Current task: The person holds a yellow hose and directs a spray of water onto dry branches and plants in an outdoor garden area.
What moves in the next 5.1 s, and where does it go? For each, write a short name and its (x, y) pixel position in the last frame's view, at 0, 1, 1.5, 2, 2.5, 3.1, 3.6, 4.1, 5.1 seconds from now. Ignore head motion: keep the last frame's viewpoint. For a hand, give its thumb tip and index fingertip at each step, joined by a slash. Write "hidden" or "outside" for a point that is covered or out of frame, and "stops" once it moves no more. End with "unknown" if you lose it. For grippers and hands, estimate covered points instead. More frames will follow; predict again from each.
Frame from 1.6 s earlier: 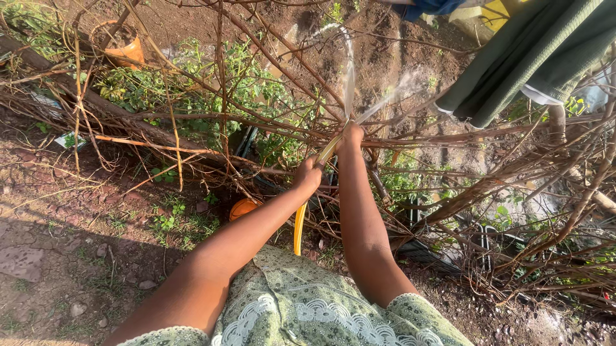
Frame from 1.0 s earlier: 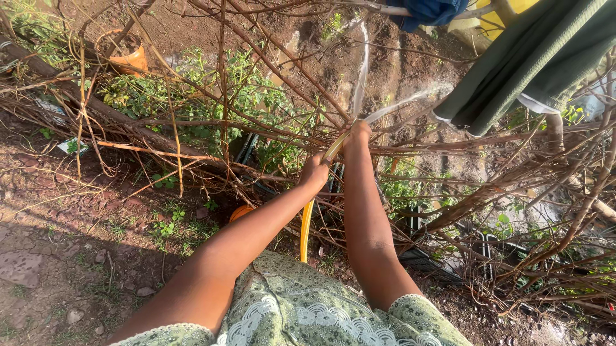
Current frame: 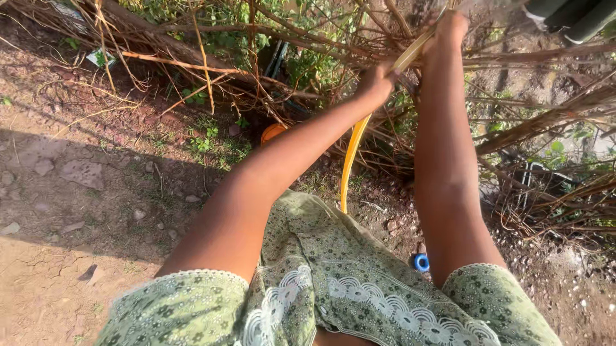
yellow garden hose: (360, 129) (350, 116) (339, 112) (354, 107) (362, 107) (365, 109) (371, 113) (372, 115) (369, 110)
left hand: (398, 69)/(399, 66) (385, 41)/(388, 33) (377, 40)/(375, 35) (386, 38)/(384, 30) (397, 34)/(402, 33) (402, 39)/(408, 34) (403, 48)/(407, 37) (403, 43)/(403, 28) (403, 40)/(411, 25)
right hand: (454, 9)/(442, 11) outside outside outside outside outside outside outside outside

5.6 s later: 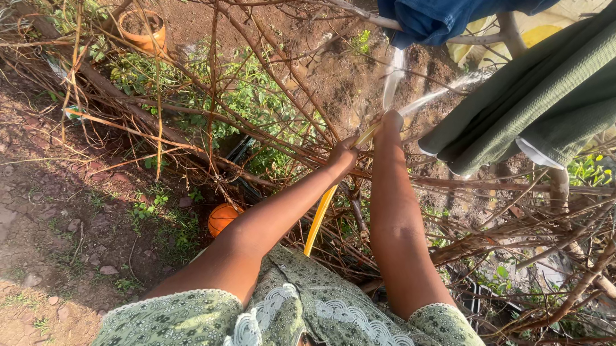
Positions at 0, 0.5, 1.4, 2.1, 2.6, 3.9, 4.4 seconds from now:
yellow garden hose: (328, 195) (326, 197) (326, 200) (330, 198) (329, 200) (299, 204) (288, 208)
left hand: (359, 149)/(363, 141) (356, 149)/(362, 139) (359, 145)/(362, 135) (358, 144)/(364, 134) (357, 146)/(364, 138) (317, 149)/(318, 138) (300, 149)/(299, 136)
right hand: (391, 115)/(384, 114) (389, 115)/(383, 114) (394, 113)/(390, 114) (390, 106)/(387, 107) (393, 108)/(391, 111) (341, 104)/(339, 103) (315, 103)/(313, 103)

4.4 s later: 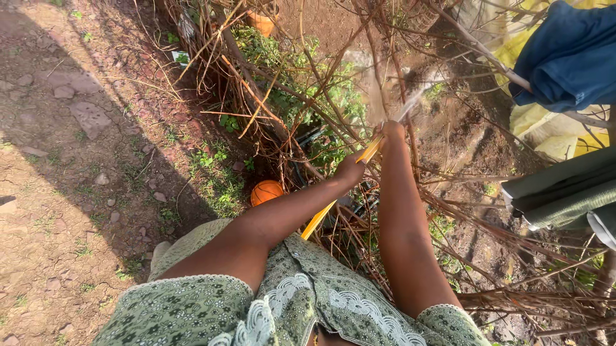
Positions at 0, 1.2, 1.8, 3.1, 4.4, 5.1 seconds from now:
yellow garden hose: (326, 209) (341, 157) (320, 161) (275, 163) (321, 185) (307, 132)
left hand: (364, 159)/(366, 147) (332, 169)/(331, 156) (312, 173)/(310, 163) (295, 113)/(298, 101) (324, 166)/(328, 169) (311, 75)/(317, 79)
right hand: (388, 122)/(385, 121) (364, 119)/(359, 121) (341, 122)/(336, 121) (324, 54)/(318, 56) (335, 106)/(330, 113) (321, 24)/(317, 33)

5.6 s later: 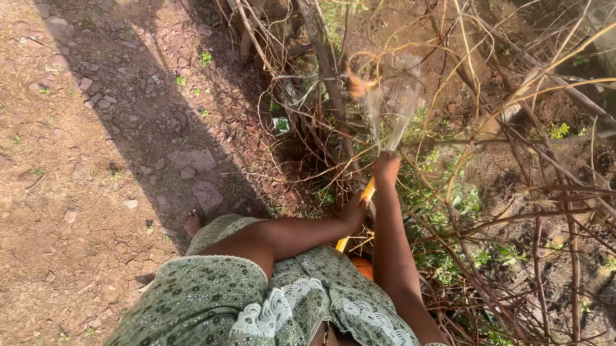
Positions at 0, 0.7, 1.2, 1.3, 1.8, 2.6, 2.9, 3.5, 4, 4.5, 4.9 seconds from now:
yellow garden hose: (367, 195) (365, 193) (365, 192) (365, 193) (369, 190) (370, 182) stops
left hand: (365, 201)/(362, 190) (365, 195)/(360, 189) (366, 194)/(365, 185) (366, 194)/(359, 184) (369, 191)/(367, 195) (373, 180)/(374, 183) (373, 179)/(374, 180) (373, 179)/(376, 177) (374, 178)/(375, 180) (375, 177)/(378, 174) (375, 179)/(373, 169)
right hand: (383, 152)/(377, 157) (376, 150)/(375, 155) (378, 148)/(376, 154) (378, 148)/(377, 154) (381, 147)/(376, 153) (393, 132)/(387, 140) (393, 130)/(389, 137) (394, 128)/(390, 136) (392, 129)/(387, 136) (395, 124)/(389, 133) (392, 129)/(388, 138)

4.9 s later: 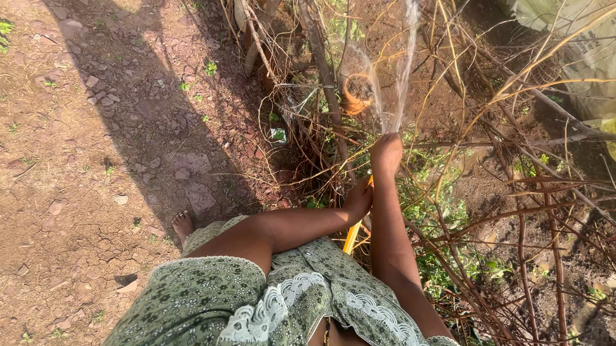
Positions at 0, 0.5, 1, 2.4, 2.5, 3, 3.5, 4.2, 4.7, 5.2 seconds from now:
yellow garden hose: (370, 185) (353, 230) (349, 233) (364, 194) (364, 194) (366, 201) (366, 201) (364, 196) (364, 195) (357, 232)
left hand: (372, 182)/(370, 172) (371, 184)/(373, 185) (371, 190)/(370, 186) (366, 192)/(363, 186) (365, 195)/(366, 193) (367, 202)/(366, 197) (367, 202)/(366, 204) (364, 195)/(365, 193) (366, 196)/(366, 190) (370, 190)/(375, 183)
right hand: (389, 133)/(386, 141) (382, 137)/(385, 143) (379, 147)/(386, 149) (378, 144)/(376, 152) (378, 145)/(377, 153) (380, 154)/(379, 162) (383, 155)/(379, 163) (382, 147)/(379, 156) (380, 145)/(380, 152) (381, 138)/(381, 145)

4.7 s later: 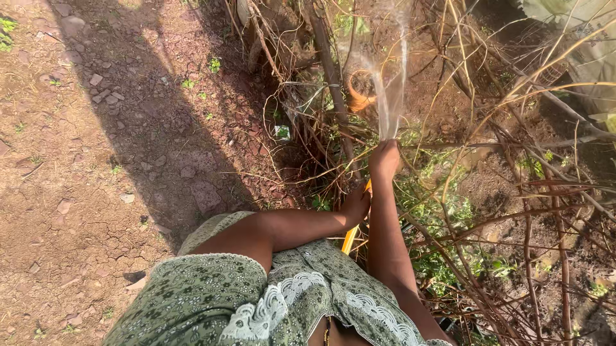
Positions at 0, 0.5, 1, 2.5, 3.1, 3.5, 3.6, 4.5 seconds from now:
yellow garden hose: (368, 189) (359, 226) (359, 227) (361, 228) (359, 231) (353, 235) (351, 238) (367, 207)
left hand: (369, 190)/(370, 184) (374, 184)/(378, 177) (373, 186)/(372, 177) (376, 187)/(382, 182) (376, 192)/(383, 200) (373, 193)/(378, 191) (371, 195)/(375, 192) (368, 208)/(368, 205)
right hand: (385, 138)/(384, 145) (387, 132)/(386, 139) (389, 134)/(388, 142) (394, 136)/(382, 142) (394, 144)/(387, 156) (394, 147)/(385, 156) (393, 147)/(386, 157) (387, 164)/(375, 171)

